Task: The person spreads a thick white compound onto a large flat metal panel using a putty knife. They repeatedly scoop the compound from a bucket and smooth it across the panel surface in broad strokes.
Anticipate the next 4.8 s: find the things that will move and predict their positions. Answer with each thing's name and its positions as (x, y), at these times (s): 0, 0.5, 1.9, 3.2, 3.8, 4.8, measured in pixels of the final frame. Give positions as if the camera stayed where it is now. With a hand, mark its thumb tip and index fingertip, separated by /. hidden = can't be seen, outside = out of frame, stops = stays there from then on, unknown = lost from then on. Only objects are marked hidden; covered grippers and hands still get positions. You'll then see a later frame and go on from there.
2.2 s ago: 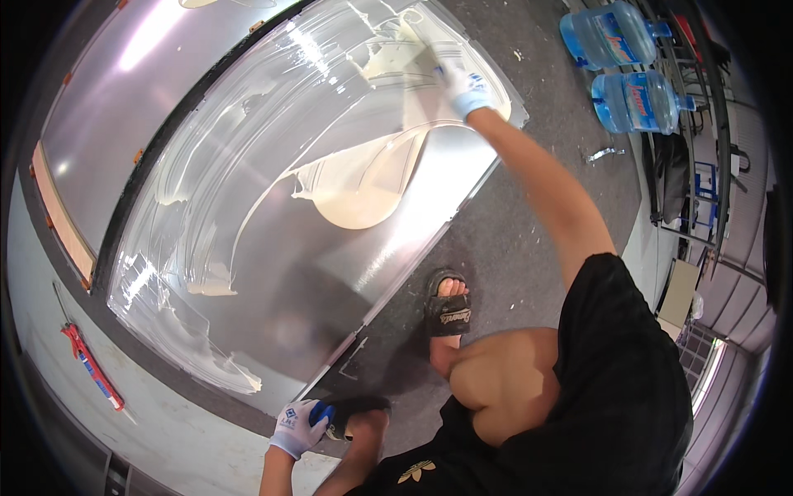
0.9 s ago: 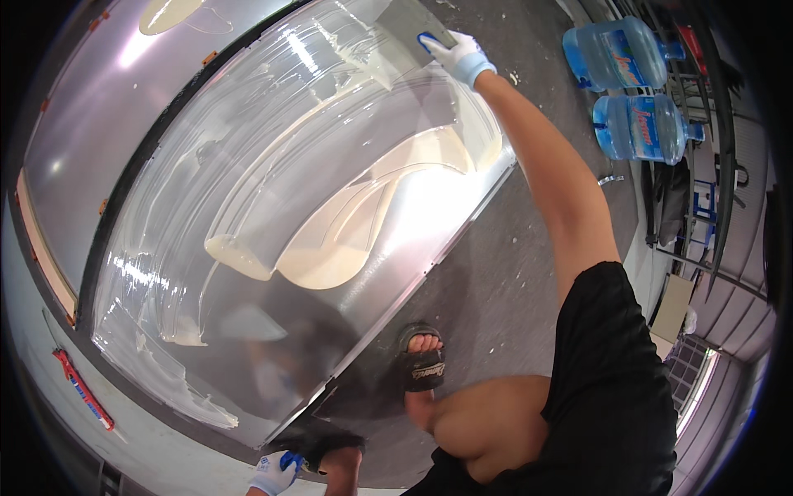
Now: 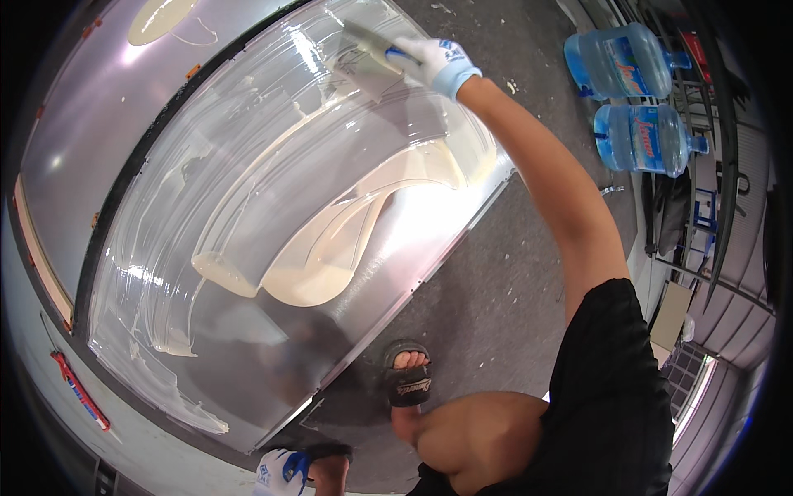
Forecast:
wide metal putty knife: (375, 45) (385, 30) (437, 66) (508, 139) (502, 146) (498, 135)
left hand: (303, 470)/(297, 455) (286, 485)/(275, 467) (233, 466)/(237, 458) (228, 458)/(233, 449) (226, 451)/(230, 442) (224, 451)/(227, 439)
right hand: (398, 52)/(400, 45) (402, 43)/(407, 40) (454, 106)/(455, 98) (515, 163)/(515, 155) (515, 174)/(515, 163) (508, 169)/(509, 161)

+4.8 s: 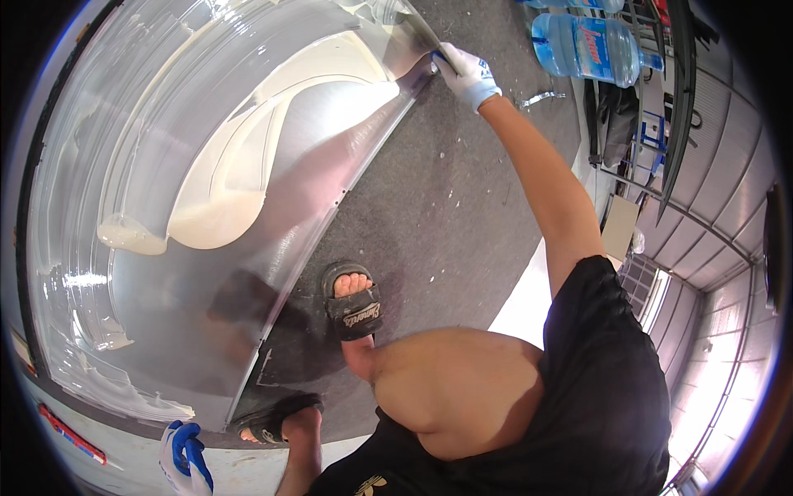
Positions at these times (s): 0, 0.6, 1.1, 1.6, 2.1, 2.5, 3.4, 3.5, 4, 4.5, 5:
wide metal putty knife: (421, 29) (401, 55) (382, 60) (271, 127) (150, 264) (138, 172) (120, 372) (161, 386) (170, 412) (214, 403) (143, 366)
left hand: (188, 442)/(188, 427) (193, 451)/(191, 436) (214, 444)/(202, 426) (217, 449)/(216, 442) (252, 432)/(243, 420) (214, 401)/(197, 386) (166, 432)/(139, 430) (161, 418)/(137, 418) (180, 424)/(167, 413) (231, 414)/(215, 404) (145, 379)/(138, 367)
right hand: (434, 63)/(435, 54) (413, 79)/(419, 73) (395, 94)/(397, 82) (288, 162)/(293, 146) (181, 291)/(185, 269) (152, 198)/(160, 176) (130, 366)/(122, 357) (163, 386)/(155, 377) (191, 414)/(162, 402) (220, 393)/(191, 376) (152, 369)/(145, 358)

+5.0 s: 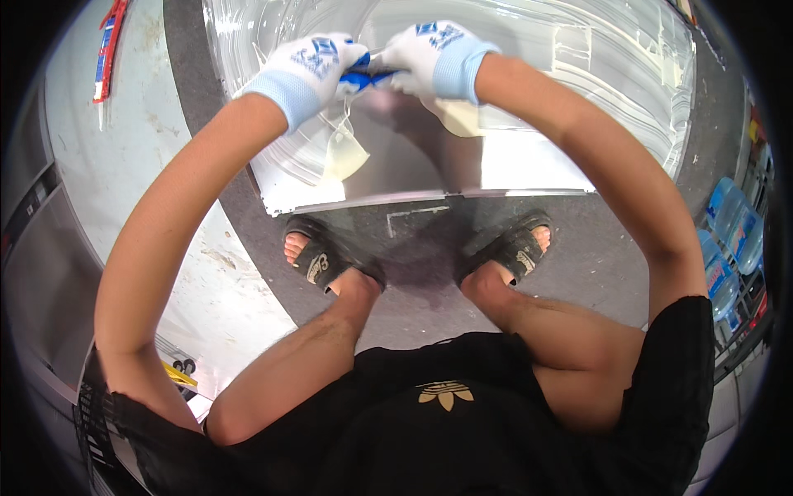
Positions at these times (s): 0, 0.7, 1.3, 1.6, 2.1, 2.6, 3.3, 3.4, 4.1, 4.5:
wide metal putty knife: (369, 69) (398, 167) (402, 38) (415, 156) (460, 100) (655, 170) (565, 136) (598, 146) (675, 173) (599, 161)
left hand: (345, 77)/(356, 63) (376, 186)/(376, 180) (391, 85)/(399, 58) (396, 183)/(403, 166) (443, 90)/(474, 70) (405, 152)/(427, 133) (415, 158)/(434, 145) (418, 157)/(436, 144) (418, 156)/(439, 142) (399, 169)/(422, 155)
right hand: (384, 81)/(379, 69) (412, 195)/(423, 175) (425, 71)/(426, 58) (432, 174)/(435, 165) (457, 111)/(470, 134) (647, 183)/(649, 187) (576, 168)/(575, 165) (606, 169)/(605, 172) (670, 189)/(676, 189) (588, 193)/(593, 196)

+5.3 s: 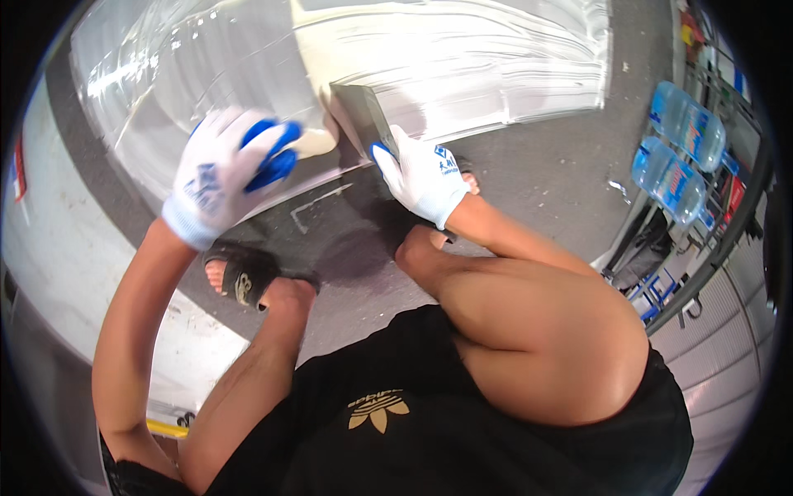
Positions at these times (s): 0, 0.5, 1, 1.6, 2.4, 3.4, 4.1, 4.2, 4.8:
wide metal putty knife: (364, 120) (297, 108) (342, 94) (290, 148) (145, 156) (185, 213) (212, 233) (208, 237) (153, 228)
left hand: (279, 168)/(292, 126) (265, 122)/(270, 104) (315, 145)/(313, 118) (116, 199)/(112, 171) (45, 257)/(54, 237) (53, 252)/(63, 236) (57, 251)/(66, 234) stops
right hand: (378, 154)/(388, 142) (327, 115)/(320, 100) (378, 105)/(372, 93) (308, 166)/(339, 166) (165, 162)/(184, 135) (211, 213)/(206, 206) (221, 190)/(214, 183) (215, 196)/(208, 190) (160, 200)/(166, 188)

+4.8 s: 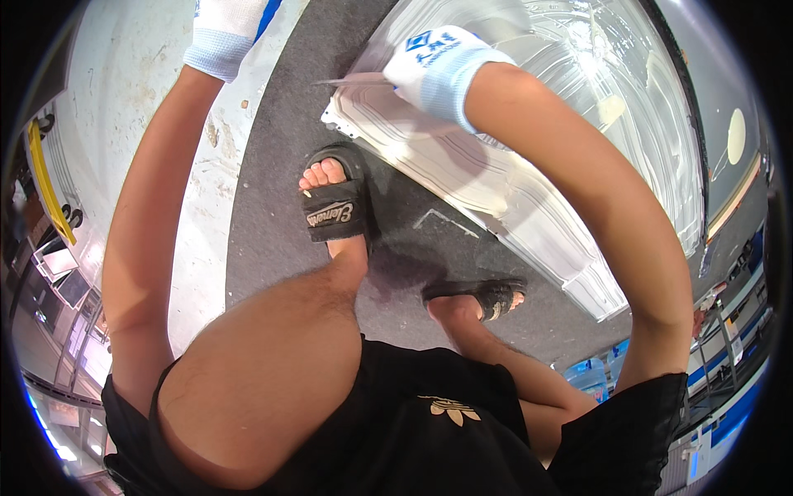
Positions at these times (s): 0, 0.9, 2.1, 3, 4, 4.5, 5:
wide metal putty knife: (362, 82) (398, 32) (349, 149) (448, 192) (511, 177) (562, 243) (568, 240)
left hand: outside outside outside outside outside (386, 155)/(407, 154) (467, 161)/(447, 144)
right hand: (415, 88)/(418, 84) (447, 75)/(451, 68) (401, 136)/(393, 127) (494, 193)/(485, 168) (511, 218)/(500, 216) (559, 267)/(556, 271) (559, 269)/(551, 270)

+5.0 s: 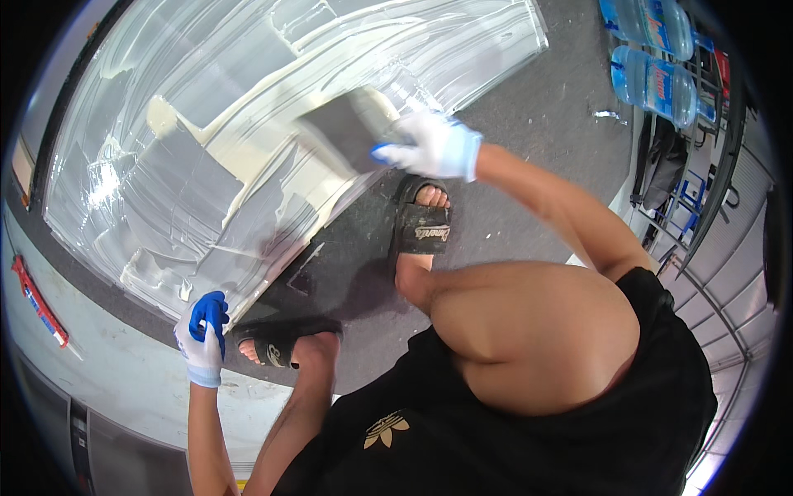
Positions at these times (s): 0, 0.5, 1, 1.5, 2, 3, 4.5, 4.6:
wide metal putty knife: (347, 129) (352, 144) (418, 70) (360, 159) (333, 180) (320, 176) (430, 85) (427, 80)
left hand: (214, 305)/(216, 295) (219, 308)/(223, 296) (211, 306)/(219, 296) (221, 314)/(226, 301) (224, 322)/(230, 310) (223, 316)/(229, 304) (213, 310)/(221, 297) (211, 312)/(219, 298)
right hand: (379, 155)/(395, 149) (380, 169)/(399, 165) (445, 95)/(462, 94) (409, 167)/(410, 160) (364, 185)/(365, 173) (350, 197)/(358, 180) (464, 135)/(457, 131) (461, 132)/(450, 128)

